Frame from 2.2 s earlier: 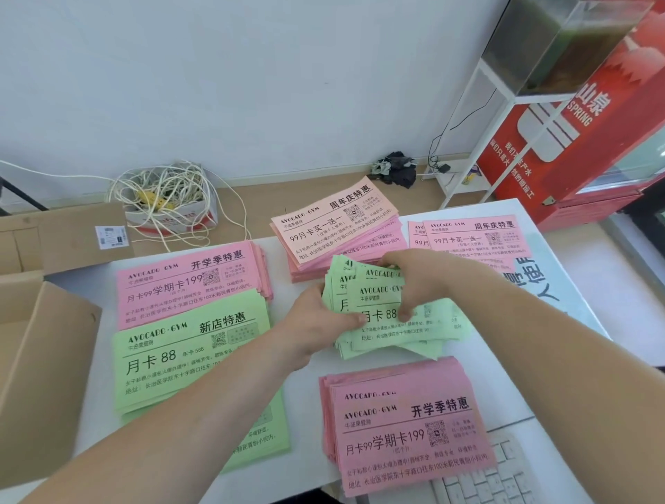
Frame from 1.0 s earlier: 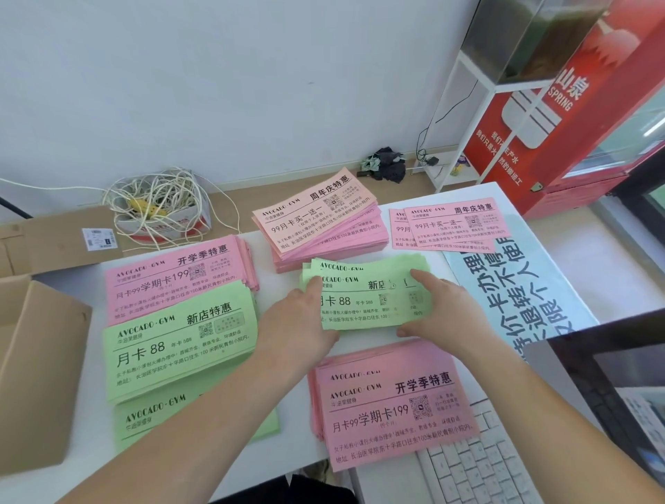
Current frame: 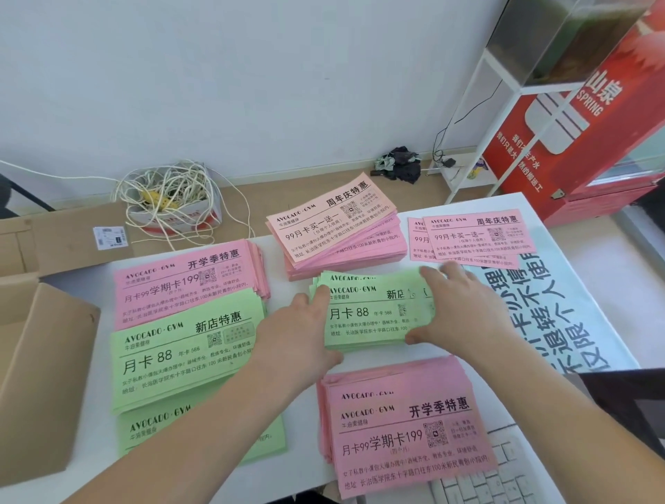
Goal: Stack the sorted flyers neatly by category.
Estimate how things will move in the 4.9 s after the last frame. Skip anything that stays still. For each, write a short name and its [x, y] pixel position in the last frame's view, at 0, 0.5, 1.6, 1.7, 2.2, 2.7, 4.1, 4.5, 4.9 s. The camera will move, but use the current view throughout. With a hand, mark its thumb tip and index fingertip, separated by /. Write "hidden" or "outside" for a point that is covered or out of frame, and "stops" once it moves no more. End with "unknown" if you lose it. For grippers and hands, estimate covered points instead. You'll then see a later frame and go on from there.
stack of green flyers: [376, 309] [371, 306] [381, 310] [382, 311] [382, 311] [375, 309] [357, 311] stops
stack of pink 199 flyers: [405, 424] [405, 424] [405, 424] [405, 424] [405, 424] [405, 424] [401, 421] [381, 408] [389, 375]
left hand: [344, 346]/[327, 283] [336, 346]/[325, 284] [356, 353]/[376, 266] [355, 348]/[374, 267] [351, 334]/[340, 277] [337, 347]/[329, 289] [356, 443]/[342, 389] [312, 424]/[328, 395] [339, 416]/[336, 376]
right hand: [399, 339]/[417, 268] [362, 358]/[354, 278] [410, 346]/[385, 264] [409, 344]/[384, 266] [408, 356]/[421, 250] [404, 340]/[411, 277] [411, 422]/[450, 355] [414, 413]/[423, 341] [423, 386]/[434, 363]

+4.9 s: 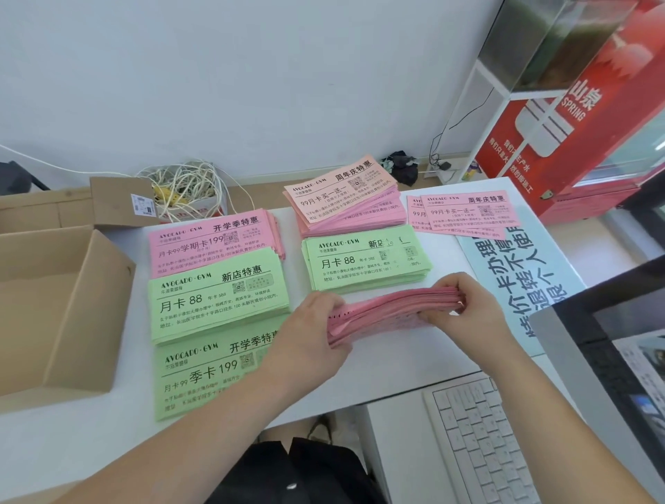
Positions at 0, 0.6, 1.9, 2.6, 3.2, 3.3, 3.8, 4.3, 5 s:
stack of pink 199 flyers: [393, 312] [386, 312] [394, 314] [390, 313] [385, 319] [385, 318] [388, 323] [383, 336] [383, 342]
left hand: [350, 341]/[348, 308] [348, 333]/[351, 314] [360, 303]/[353, 306] [341, 321]/[371, 271] [332, 333]/[329, 317] [336, 335]/[334, 317] [341, 321]/[339, 310] [356, 322]/[336, 309] [360, 386]/[368, 297]
right hand: [422, 319]/[431, 297] [420, 284]/[431, 278] [423, 281]/[428, 287] [405, 292]/[420, 286] [410, 322]/[428, 302] [409, 325]/[427, 302] [423, 313]/[431, 296] [396, 337]/[428, 279] [405, 368]/[383, 284]

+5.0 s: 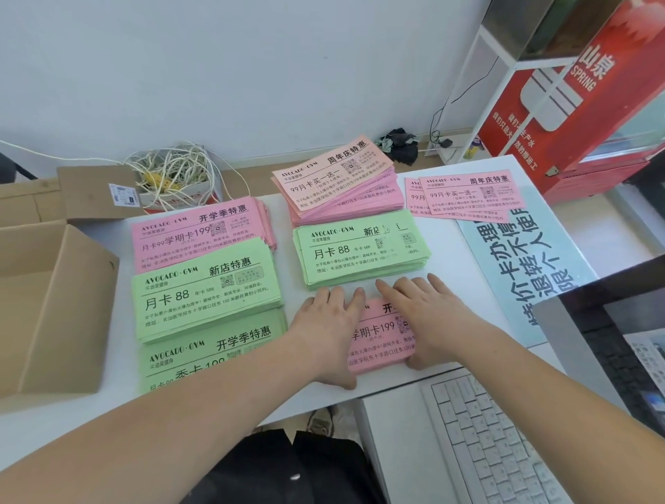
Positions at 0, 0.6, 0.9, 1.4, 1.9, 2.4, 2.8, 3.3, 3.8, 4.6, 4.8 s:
stack of pink 199 flyers: [379, 335] [373, 331] [373, 331] [375, 325] [378, 326] [374, 328] [380, 328] [376, 326] [379, 318] [371, 314] [373, 313]
left hand: [355, 381]/[363, 288] [354, 374]/[365, 292] [354, 362]/[368, 292] [309, 337]/[304, 315] [304, 334]/[308, 310] [353, 361]/[353, 292] [324, 327]/[318, 311] [364, 358]/[358, 299] [357, 353]/[351, 312] [337, 357]/[319, 318] [336, 352]/[324, 320]
right hand: [402, 361]/[379, 274] [392, 361]/[372, 270] [386, 362]/[370, 269] [355, 374]/[340, 277] [342, 365]/[322, 283] [381, 368]/[372, 274] [358, 364]/[341, 280] [373, 371]/[362, 273] [408, 335]/[391, 264] [401, 344]/[426, 304] [403, 342]/[420, 304]

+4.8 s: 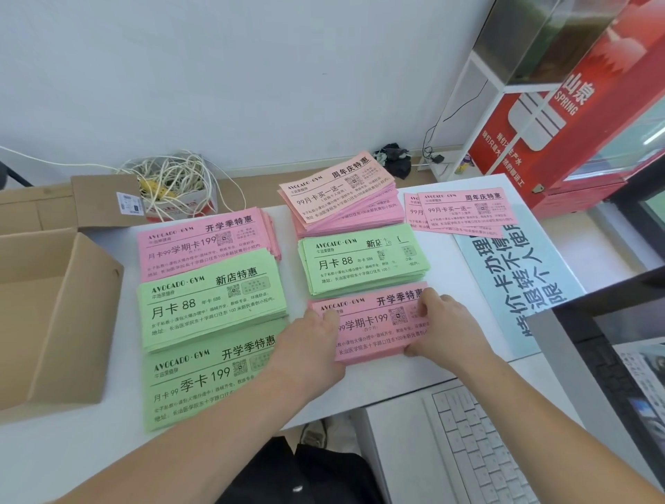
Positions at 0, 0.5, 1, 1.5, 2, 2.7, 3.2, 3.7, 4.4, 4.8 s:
thick stack of peach and pink flyers: [340, 192] [340, 192] [345, 199] [346, 213] [343, 214] [369, 225] stops
thin bunch of pink anniversary flyers: [460, 211] [460, 211] [460, 211] [460, 211] [460, 211] [458, 211] [457, 212] [466, 204] [361, 155] [345, 159]
left hand: [341, 362]/[329, 330] [340, 264]/[321, 255] [362, 169]/[359, 151] [375, 182]/[378, 165] [350, 187]/[351, 192] [413, 166]/[412, 164] [429, 219]/[430, 188] [438, 197]/[447, 188] [311, 156]/[332, 142] [298, 177]/[309, 157]
right hand: [405, 351]/[422, 315] [398, 237]/[410, 229] [376, 235]/[400, 168] [378, 224]/[397, 168] [376, 228]/[387, 164] [456, 194]/[467, 187] [462, 210]/[470, 210] [489, 205]/[494, 203] [405, 174]/[415, 167] [390, 170]/[394, 148]

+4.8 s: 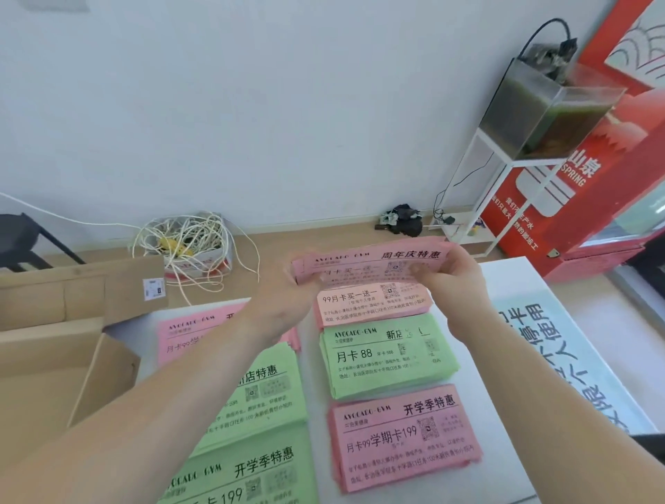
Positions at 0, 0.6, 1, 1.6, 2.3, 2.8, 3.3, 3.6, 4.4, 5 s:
thin bunch of pink anniversary flyers: [371, 263] [375, 269] [379, 279] [374, 284] [373, 288] stops
left hand: [324, 281]/[336, 264] [330, 267]/[342, 255] [331, 261]/[346, 264] [329, 275]/[330, 272] [350, 323]/[341, 263] [345, 326]/[346, 269] [314, 356]/[321, 357] [322, 362]/[327, 361] [337, 353]/[334, 371] [348, 374]/[321, 345]
right hand: [415, 273]/[419, 253] [430, 273]/[414, 263] [439, 261]/[424, 259] [426, 267]/[411, 263] [388, 313]/[400, 258] [390, 320]/[397, 264] [396, 342]/[402, 329] [362, 368]/[361, 347] [363, 377]/[358, 349] [389, 403]/[410, 324]

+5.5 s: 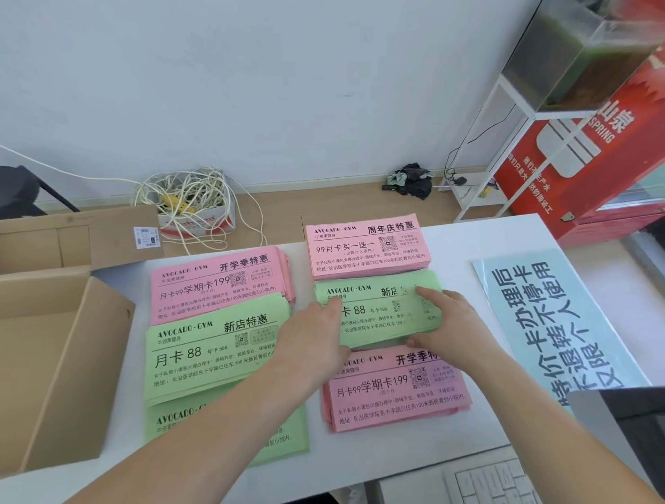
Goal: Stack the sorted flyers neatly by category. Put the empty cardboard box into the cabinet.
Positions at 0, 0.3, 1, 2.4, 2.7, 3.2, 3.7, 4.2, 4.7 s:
empty cardboard box: [48, 348] [48, 348] [48, 348] [48, 348] [48, 348] [48, 348] [81, 343] [44, 385] outside
left hand: [351, 343]/[337, 311] [343, 333]/[333, 320] [350, 392]/[332, 357] [340, 395]/[321, 371] [238, 395]/[236, 379] [31, 425]/[37, 421] outside outside outside
right hand: [405, 341]/[417, 282] [408, 336]/[417, 289] [410, 391]/[453, 317] [350, 390]/[368, 362] [251, 380]/[257, 368] [110, 388]/[110, 400] [25, 311]/[83, 318] [6, 355]/[14, 368] outside

